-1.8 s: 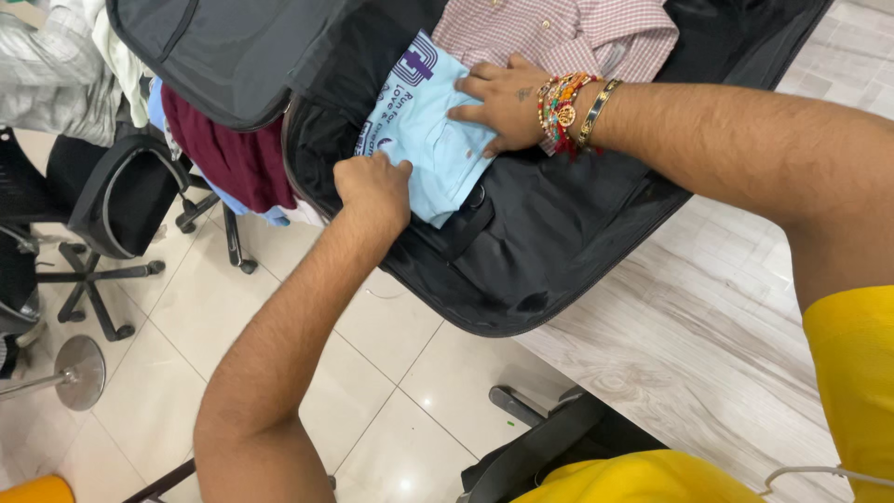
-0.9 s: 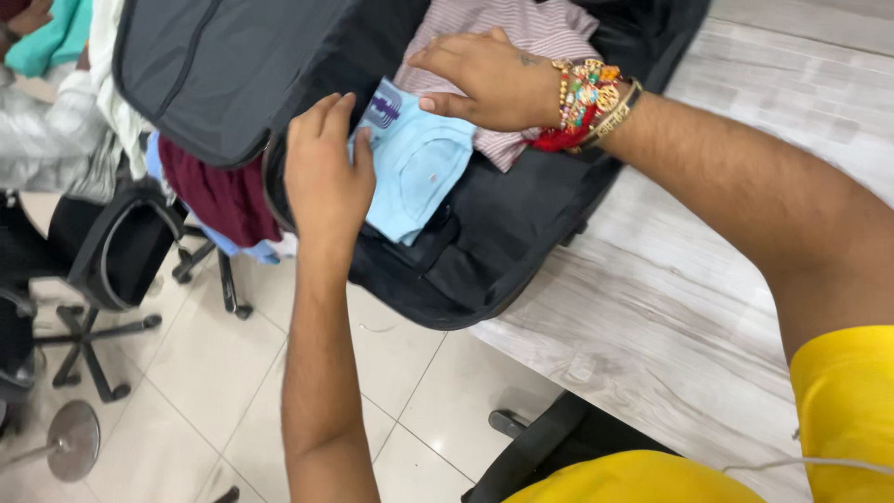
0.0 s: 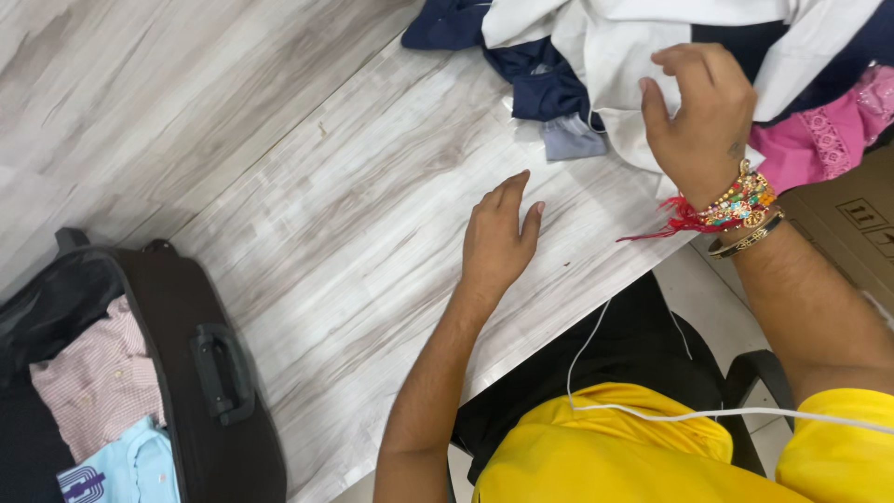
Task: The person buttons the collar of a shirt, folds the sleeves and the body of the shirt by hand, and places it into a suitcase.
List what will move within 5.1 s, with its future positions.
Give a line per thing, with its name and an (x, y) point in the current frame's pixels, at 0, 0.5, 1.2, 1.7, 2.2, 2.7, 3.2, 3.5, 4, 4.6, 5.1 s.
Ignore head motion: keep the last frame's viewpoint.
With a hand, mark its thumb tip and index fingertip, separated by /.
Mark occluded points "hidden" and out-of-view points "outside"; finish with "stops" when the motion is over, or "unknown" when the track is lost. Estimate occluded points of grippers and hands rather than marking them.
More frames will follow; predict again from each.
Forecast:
white button-up shirt: (629, 63) (719, 66) (508, 199) (498, 213) (505, 224) (479, 239) (447, 246) (446, 262) (463, 257) (480, 230) (475, 241)
left hand: (540, 204)/(525, 173) (601, 212)/(589, 178) (367, 367)/(362, 348) (411, 362)/(400, 303) (432, 249)/(418, 231) (375, 261)/(367, 234) (309, 281)/(287, 262) (428, 237)/(430, 206) (450, 190)/(448, 188) (391, 171)/(384, 151) (376, 227)/(330, 178)
right hand: (656, 89)/(662, 71) outside (483, 306)/(474, 284) (588, 209)/(572, 207) (485, 205)/(482, 191) (389, 187)/(386, 186) (577, 109)/(542, 91) (567, 117)/(553, 96) (570, 51)/(564, 47) outside/(597, 6) (587, 52)/outside

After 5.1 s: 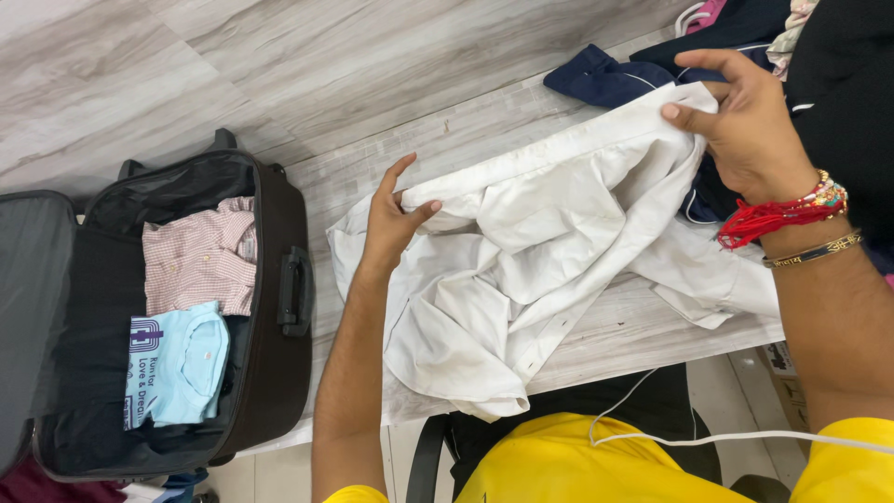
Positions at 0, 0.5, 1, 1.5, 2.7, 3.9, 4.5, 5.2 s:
white button-up shirt: (517, 251) (512, 263) (512, 363) (500, 263) (490, 270) stops
left hand: (442, 209)/(416, 158) (413, 195)/(409, 177) (361, 210)/(376, 200) (405, 128)/(394, 128) (489, 169)/(482, 166) stops
right hand: (666, 110)/(673, 68) (635, 129)/(638, 94) (618, 226)/(617, 214) (551, 89)/(562, 75) (500, 174)/(509, 155) (509, 170)/(518, 167) (501, 171)/(516, 163) (497, 173)/(510, 166)

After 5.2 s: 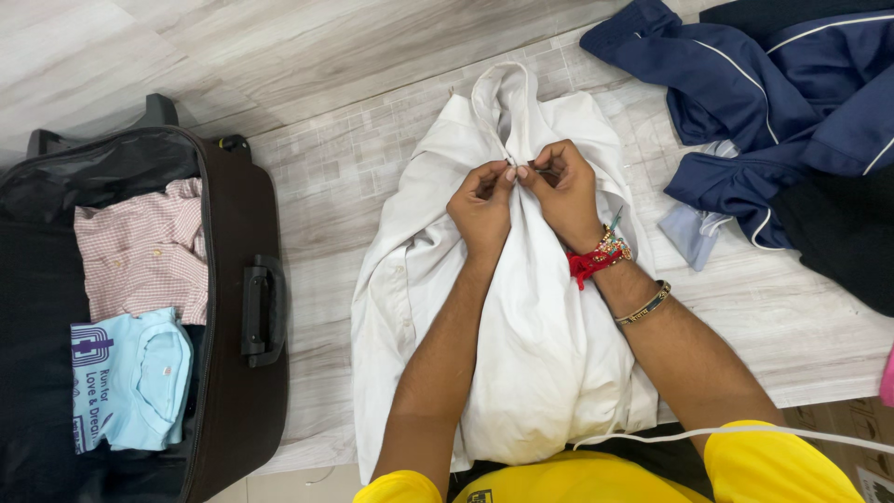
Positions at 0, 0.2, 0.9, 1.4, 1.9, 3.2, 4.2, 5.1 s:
left hand: (511, 170)/(504, 162) (509, 170)/(501, 165) (507, 171)/(504, 167) (512, 168)/(512, 169) (505, 172)/(506, 170) (508, 183)/(495, 186) (494, 181)/(496, 164) (498, 199)/(494, 195)
right hand: (519, 171)/(537, 163) (520, 173)/(534, 166) (519, 174)/(530, 151) (520, 174)/(533, 144) (512, 181)/(531, 149) (517, 186)/(526, 167) (528, 190)/(538, 159) (565, 192)/(581, 189)

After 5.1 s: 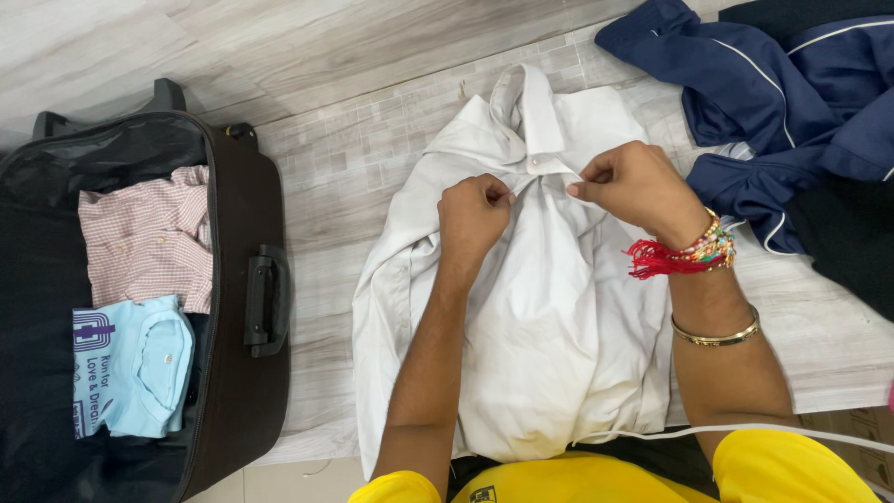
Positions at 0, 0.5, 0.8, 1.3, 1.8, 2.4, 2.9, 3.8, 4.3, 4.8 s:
white button-up shirt: (514, 279) (517, 277) (517, 279) (517, 278) (517, 275) (518, 275) (518, 276) (520, 267) (518, 284) (527, 294)
left hand: (510, 197)/(505, 193) (525, 186)/(521, 187) (526, 185)/(523, 185) (523, 182)/(523, 180) (515, 172)/(515, 173) (506, 175)/(515, 178) (506, 175)/(507, 178) (500, 162)/(509, 154) (484, 204)/(486, 195) (480, 206)/(485, 194)
right hand: (578, 193)/(594, 189) (537, 187)/(540, 195) (539, 187)/(540, 197) (535, 191)/(533, 192) (521, 182)/(526, 176) (517, 185)/(522, 176) (522, 181)/(524, 180) (539, 174)/(553, 176) (550, 185)/(560, 186) (561, 236)/(555, 220)

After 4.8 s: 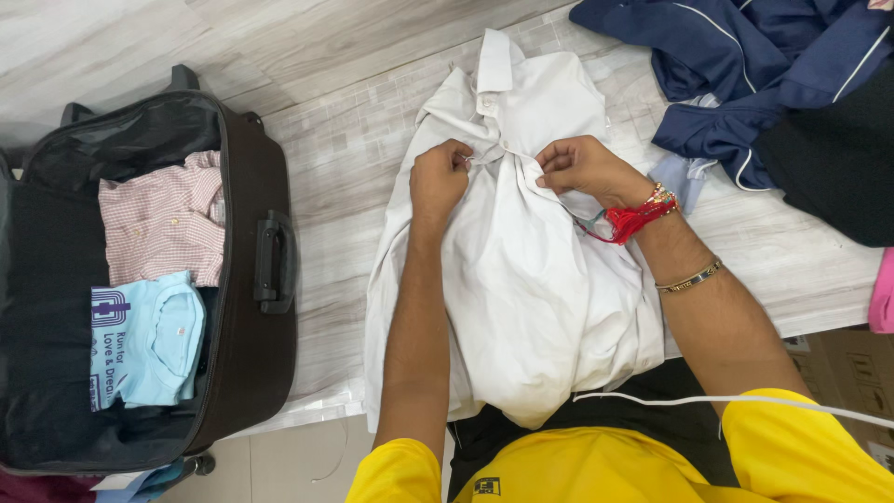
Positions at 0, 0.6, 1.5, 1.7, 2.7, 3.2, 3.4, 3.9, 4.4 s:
left hand: (465, 165)/(469, 153) (492, 172)/(497, 155) (518, 171)/(519, 154) (521, 171)/(520, 150) (516, 167)/(508, 161) (520, 168)/(520, 156) (518, 161)/(517, 149) (505, 165)/(500, 153) (514, 165)/(516, 150)
right hand: (539, 183)/(533, 170) (527, 160)/(534, 147) (518, 167)/(526, 154) (520, 164)/(527, 151) (520, 165)/(527, 151) (521, 164)/(530, 151) (523, 162)/(530, 150) (526, 156)/(538, 144) (520, 163)/(532, 149)

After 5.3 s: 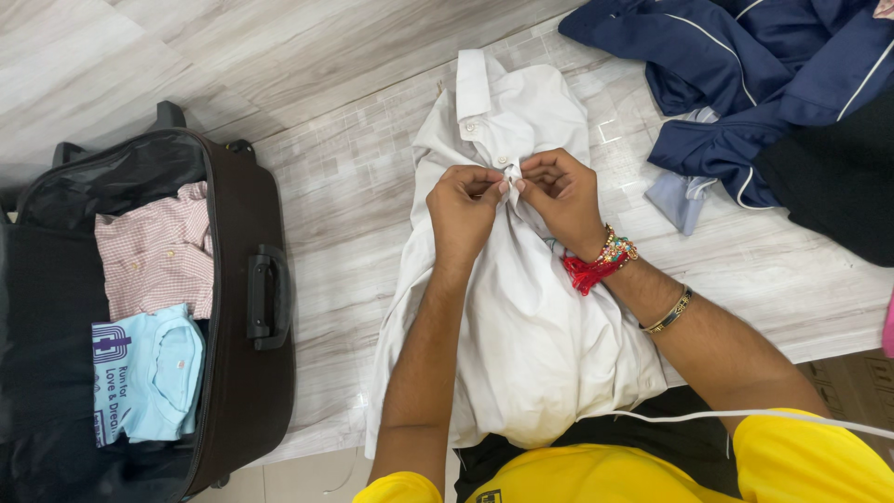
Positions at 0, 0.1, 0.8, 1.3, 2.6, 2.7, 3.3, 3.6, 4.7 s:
right hand: (518, 184)/(522, 167) (521, 182)/(521, 164) (529, 171)/(550, 159) (512, 184)/(527, 168) (513, 186)/(531, 170) (511, 190)/(529, 175) (508, 187)/(528, 171) (509, 194)/(521, 175) (509, 196)/(512, 178)

